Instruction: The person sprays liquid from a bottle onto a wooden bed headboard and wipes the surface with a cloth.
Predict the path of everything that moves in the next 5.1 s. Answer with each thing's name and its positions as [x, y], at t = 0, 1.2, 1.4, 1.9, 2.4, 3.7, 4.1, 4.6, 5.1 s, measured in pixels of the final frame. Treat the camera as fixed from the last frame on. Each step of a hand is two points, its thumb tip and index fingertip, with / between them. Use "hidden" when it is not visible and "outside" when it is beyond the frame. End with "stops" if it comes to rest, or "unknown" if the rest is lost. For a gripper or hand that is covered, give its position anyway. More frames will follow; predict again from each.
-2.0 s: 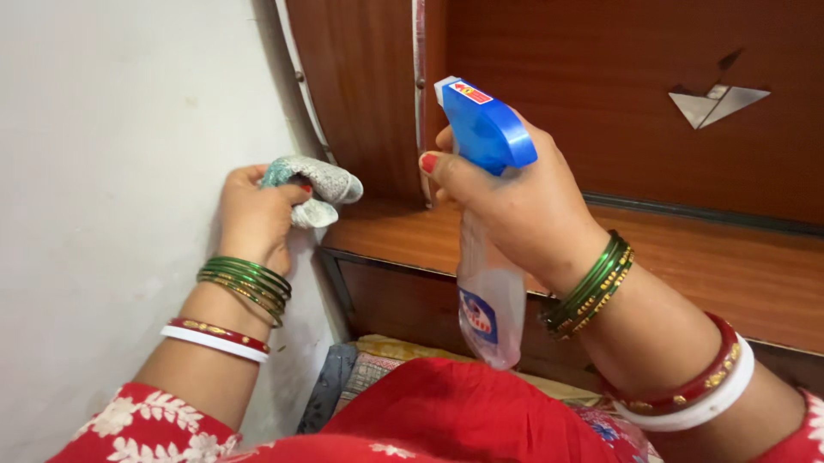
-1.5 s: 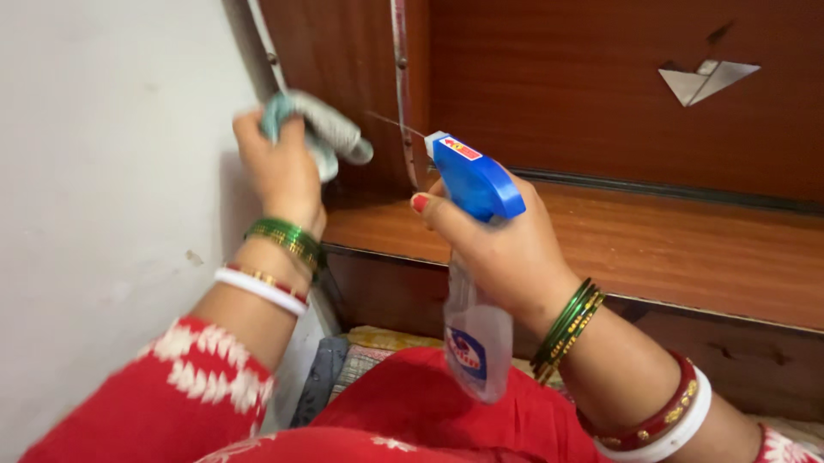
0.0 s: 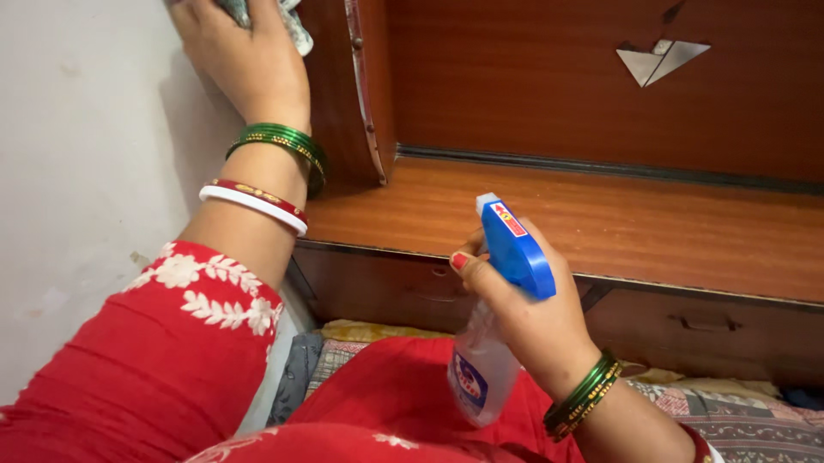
clear spray bottle with blue trigger head: [492, 314] [482, 324] [483, 325] [484, 333] [490, 336] [497, 346] [498, 346] [501, 352] [508, 360]
teal and white cleaning cloth: [270, 15] [332, 23] [365, 76] [341, 179] [333, 178] [334, 207] [328, 181] [373, 196] [310, 223]
left hand: outside outside [370, 78]/[334, 49] [358, 196]/[337, 182] [339, 192]/[323, 178] [352, 233]/[337, 195] [344, 191]/[307, 169] [398, 214]/[371, 183] [312, 235]/[296, 216]
right hand: [459, 264]/[471, 251] [446, 279]/[455, 263] [448, 279]/[457, 263] [449, 286]/[458, 272] [453, 296]/[461, 280] [467, 297]/[475, 284] [464, 300]/[471, 281] [466, 307]/[475, 287] [478, 314]/[488, 296]

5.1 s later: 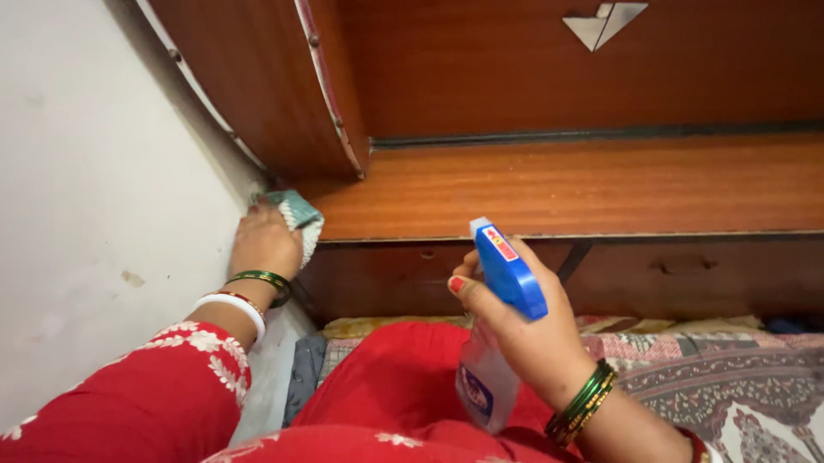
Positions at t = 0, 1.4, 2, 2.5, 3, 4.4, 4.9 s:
clear spray bottle with blue trigger head: [492, 328] [543, 339] [534, 309] [581, 294] [586, 315] [593, 393] [561, 398]
teal and white cleaning cloth: [292, 216] [404, 165] [492, 189] [606, 239] [612, 210] [554, 223] [370, 234]
left hand: [295, 227]/[277, 211] [441, 194]/[413, 159] [499, 232]/[508, 174] [597, 262]/[624, 235] [593, 250]/[627, 207] [544, 268]/[587, 236] [361, 276]/[400, 242]
right hand: [458, 286]/[467, 268] [515, 292]/[520, 279] [497, 289]/[503, 269] [549, 287]/[549, 259] [557, 306]/[557, 278] [567, 349]/[575, 334] [530, 353]/[541, 341]

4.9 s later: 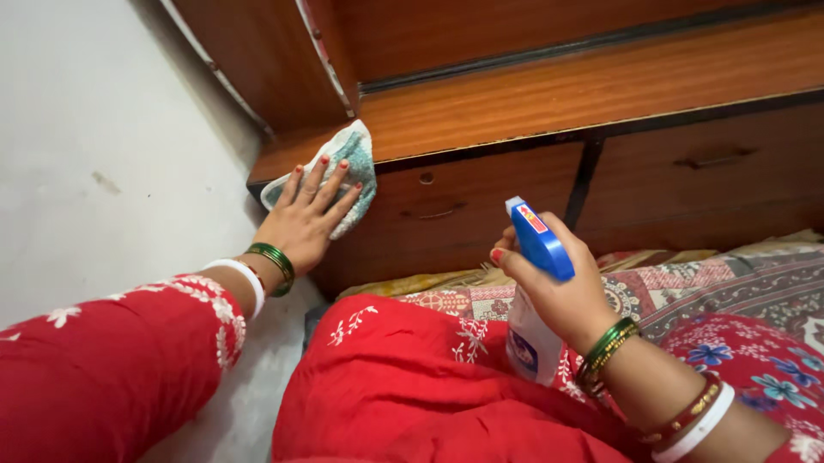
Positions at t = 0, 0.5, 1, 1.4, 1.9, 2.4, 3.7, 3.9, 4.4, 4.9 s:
clear spray bottle with blue trigger head: [536, 293] [522, 306] [527, 304] [532, 308] [538, 311] [530, 310] [529, 314] [526, 313] [492, 289] [451, 291]
teal and white cleaning cloth: [328, 180] [382, 176] [392, 180] [498, 206] [430, 209] [418, 205] [472, 243] [461, 244] [336, 223] [358, 255]
left hand: [327, 226]/[360, 183] [403, 235]/[414, 181] [414, 233]/[426, 179] [480, 254]/[500, 224] [430, 252]/[442, 223] [421, 246]/[432, 210] [462, 276]/[472, 256] [464, 280]/[462, 260] [291, 217]/[299, 211] [312, 226]/[333, 227]
right hand: [498, 255]/[509, 243] [489, 252]/[500, 251] [498, 254]/[507, 251] [510, 257]/[515, 257] [511, 253]/[517, 252] [501, 259]/[511, 257] [495, 264]/[506, 255] [495, 262]/[503, 256] [442, 250]/[453, 247] [391, 257]/[408, 250]

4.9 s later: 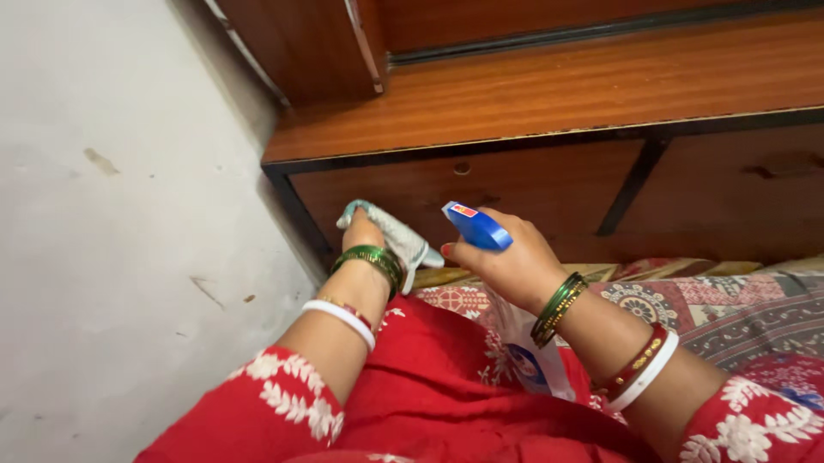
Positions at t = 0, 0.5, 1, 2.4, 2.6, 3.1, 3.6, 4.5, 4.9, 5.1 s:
clear spray bottle with blue trigger head: [510, 296] [505, 297] [503, 291] [504, 300] [505, 299] [515, 296] [519, 299] [470, 239] [455, 247] [466, 251]
teal and white cleaning cloth: [397, 239] [405, 212] [382, 207] [371, 220] [366, 244] [427, 193] [437, 215] [455, 149] [481, 194] [501, 224]
left hand: [353, 203]/[373, 207] [384, 152]/[375, 190] [402, 201]/[360, 194] [347, 180]/[357, 183] [351, 212]/[362, 211] [410, 173]/[422, 170] [419, 193]/[427, 191] [501, 247]/[476, 191] [468, 242]/[464, 200] [470, 254]/[487, 198]
right hand: [448, 250]/[464, 243] [448, 252]/[466, 247] [456, 248]/[475, 242] [461, 265]/[480, 258] [457, 265]/[476, 258] [467, 259]/[484, 251] [477, 257]/[489, 247] [420, 206]/[461, 165] [476, 241]/[490, 194] [509, 226]/[521, 209]

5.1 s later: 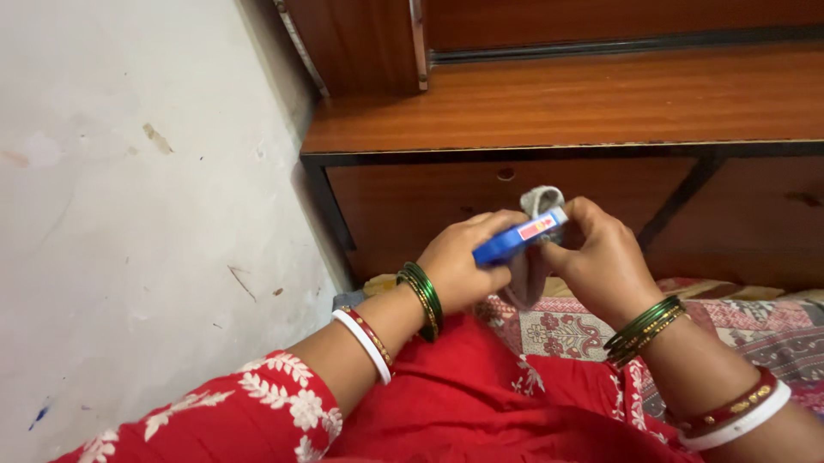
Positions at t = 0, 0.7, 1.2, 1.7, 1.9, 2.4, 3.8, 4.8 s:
clear spray bottle with blue trigger head: [502, 264] [462, 261] [457, 251] [460, 260] [460, 271] [428, 268] stops
teal and white cleaning cloth: [534, 242] [542, 225] [554, 218] [555, 206] [537, 207] [542, 209] [504, 218] [553, 236]
left hand: [506, 267]/[527, 215] [500, 261]/[492, 222] [489, 251]/[471, 227] [491, 259]/[486, 226] [492, 274]/[488, 241] [462, 266]/[457, 237] stops
right hand: [543, 244]/[555, 229] [582, 193]/[579, 193] [567, 211]/[590, 190] [538, 201]/[545, 181] [524, 219]/[506, 205] [534, 207]/[543, 205] [515, 200]/[520, 211] [568, 243]/[570, 239]

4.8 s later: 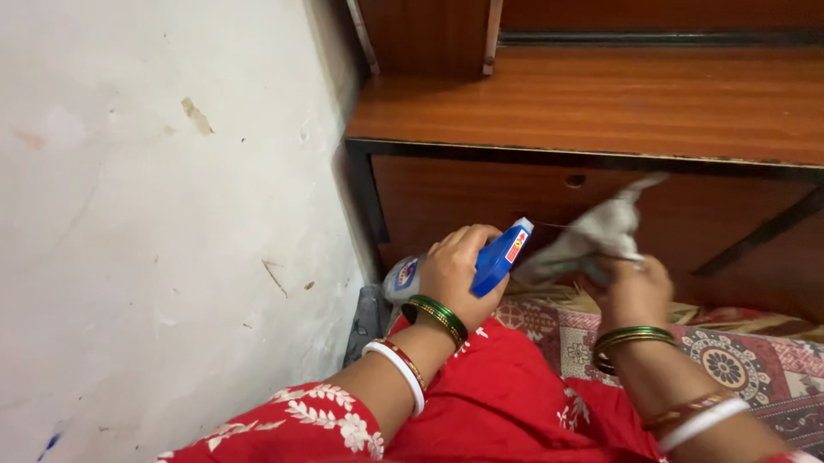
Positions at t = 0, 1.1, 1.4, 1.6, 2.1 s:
teal and white cleaning cloth: [592, 242] [582, 247] [526, 239] [569, 244] [590, 249]
left hand: [501, 267]/[498, 240] [506, 271]/[501, 242] [519, 274]/[503, 243] [500, 270]/[495, 244] [486, 253]/[476, 228]
right hand: [609, 251]/[610, 247] [593, 245]/[581, 239] [533, 240]/[517, 236] [585, 237]/[574, 235] [589, 255]/[577, 244]

